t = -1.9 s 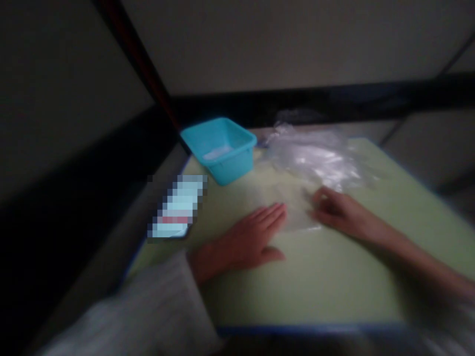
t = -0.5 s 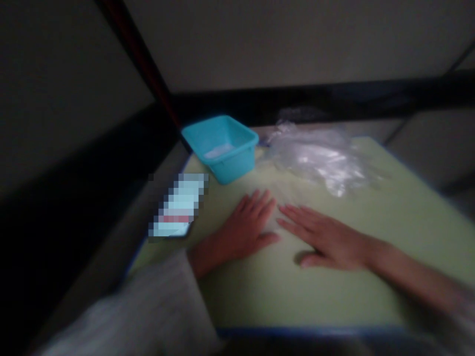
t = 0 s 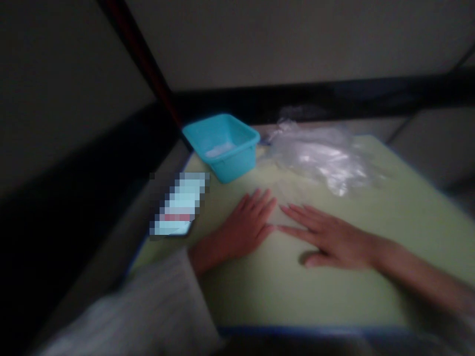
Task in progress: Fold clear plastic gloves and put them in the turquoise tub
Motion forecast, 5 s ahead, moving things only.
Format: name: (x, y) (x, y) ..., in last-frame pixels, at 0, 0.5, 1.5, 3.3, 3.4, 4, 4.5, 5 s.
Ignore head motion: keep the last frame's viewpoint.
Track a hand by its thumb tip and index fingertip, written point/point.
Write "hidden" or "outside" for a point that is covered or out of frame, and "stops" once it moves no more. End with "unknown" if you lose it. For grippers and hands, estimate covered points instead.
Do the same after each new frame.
clear plastic glove: (283, 206) (283, 206) (286, 206) (294, 223) (294, 223) (281, 222) stops
left hand: (273, 227)/(276, 203) (273, 226)/(273, 197) (273, 231)/(270, 221) (278, 238)/(280, 210) unknown

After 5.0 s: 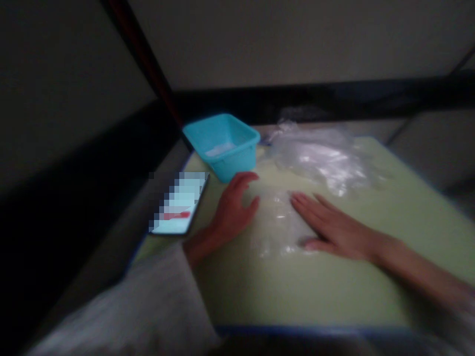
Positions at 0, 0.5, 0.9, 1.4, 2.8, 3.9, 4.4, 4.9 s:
left hand: (257, 200)/(261, 182) (281, 256)/(294, 217) (271, 221)/(279, 220) (266, 207)/(271, 218) (256, 200)/(262, 198) (260, 208)/(262, 218) stops
right hand: (305, 249)/(295, 201) (301, 248)/(292, 201) (310, 212)/(302, 206) (322, 257)/(324, 262) (299, 226)/(287, 200) (321, 253)/(329, 261) (320, 249)/(329, 259) (317, 247)/(330, 257)

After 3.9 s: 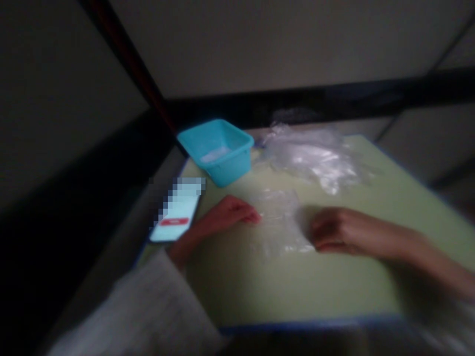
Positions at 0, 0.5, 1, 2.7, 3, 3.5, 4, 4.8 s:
clear plastic glove: (279, 222) (279, 222) (278, 221) (275, 206) (274, 204) (274, 203) (275, 206) (277, 208)
left hand: (257, 210)/(259, 220) (256, 210)/(259, 219) (256, 210)/(259, 219) (248, 204)/(249, 214) (246, 202)/(245, 211) (247, 202)/(244, 206) (247, 203)/(245, 207) (244, 194)/(243, 193)
right hand: (317, 250)/(325, 257) (316, 247)/(325, 256) (314, 245)/(326, 253) (302, 207)/(310, 216) (297, 200)/(304, 206) (295, 197)/(299, 187) (299, 193)/(300, 182) (285, 225)/(279, 204)

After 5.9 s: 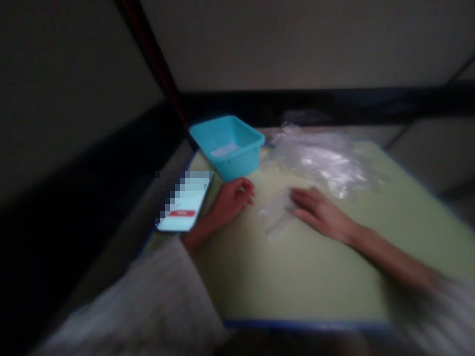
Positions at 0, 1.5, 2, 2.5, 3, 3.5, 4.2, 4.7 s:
clear plastic glove: (278, 211) (267, 239) (270, 241) (272, 241) (274, 240) (274, 240) (274, 240) (275, 236)
left hand: (253, 192)/(252, 192) (263, 202)/(267, 199) (272, 228)/(289, 211) (268, 230)/(286, 211) (268, 229)/(287, 211) (269, 229)/(288, 210) (272, 235)/(289, 212) (281, 255)/(297, 230)
right hand: (295, 213)/(288, 199) (293, 242)/(276, 211) (303, 233)/(285, 206) (308, 261)/(284, 226) (306, 299)/(274, 257) (307, 336)/(268, 285) (312, 238)/(294, 223) (311, 228)/(299, 220)

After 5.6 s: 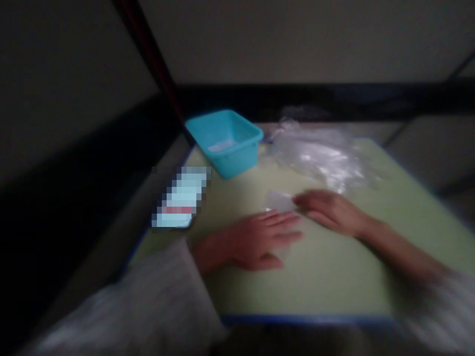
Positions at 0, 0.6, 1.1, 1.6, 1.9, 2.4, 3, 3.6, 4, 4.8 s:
clear plastic glove: (275, 225) (277, 223) (287, 211) (283, 197) (284, 200) (284, 203) stops
left hand: (284, 269)/(304, 238) (287, 310)/(312, 265) (299, 290)/(306, 252) (278, 230)/(279, 211) (257, 202)/(261, 192) (295, 262)/(308, 224) (296, 269)/(308, 225) unknown
right hand: (307, 216)/(296, 209) (307, 215)/(296, 210) (313, 205)/(314, 207) (307, 194)/(301, 186) (308, 199)/(305, 202) (312, 193)/(305, 197) (307, 199)/(296, 194) (308, 197)/(299, 194) (306, 200)/(296, 193) (301, 211)/(288, 197)

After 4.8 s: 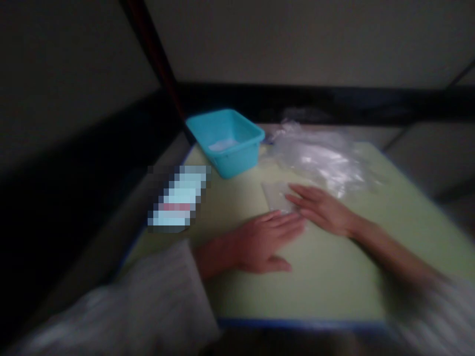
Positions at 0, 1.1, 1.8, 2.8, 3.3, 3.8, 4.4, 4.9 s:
left hand: (294, 275)/(308, 231) (293, 272)/(302, 226) (291, 275)/(304, 232) (293, 276)/(304, 228) (285, 255)/(294, 216) (264, 207)/(269, 188) (270, 226)/(279, 225) (273, 228)/(278, 227)
right hand: (300, 214)/(287, 199) (311, 218)/(299, 216) (315, 231)/(318, 241) (319, 228)/(311, 235) (314, 234)/(315, 243) (313, 231)/(311, 236) (311, 228)/(310, 233) (308, 229)/(309, 234)

